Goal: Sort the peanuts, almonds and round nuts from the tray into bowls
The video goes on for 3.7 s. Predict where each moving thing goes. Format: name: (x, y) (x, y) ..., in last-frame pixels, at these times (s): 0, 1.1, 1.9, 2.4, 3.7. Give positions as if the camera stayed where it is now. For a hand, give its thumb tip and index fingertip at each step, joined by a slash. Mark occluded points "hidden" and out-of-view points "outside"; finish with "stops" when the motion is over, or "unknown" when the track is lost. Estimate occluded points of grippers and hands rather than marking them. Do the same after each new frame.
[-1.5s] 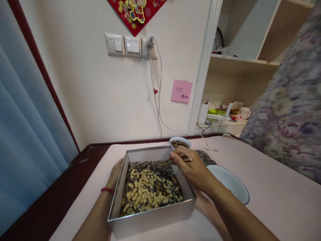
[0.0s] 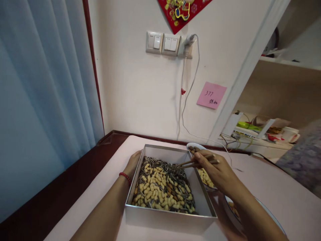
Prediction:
pair of wooden chopsticks: (196, 163) (214, 164) (204, 168) (195, 171) (195, 176)
right hand: (194, 154)/(192, 163) (219, 158)/(212, 163) (207, 161)/(205, 170) (196, 162)/(197, 174) (194, 167)/(196, 180)

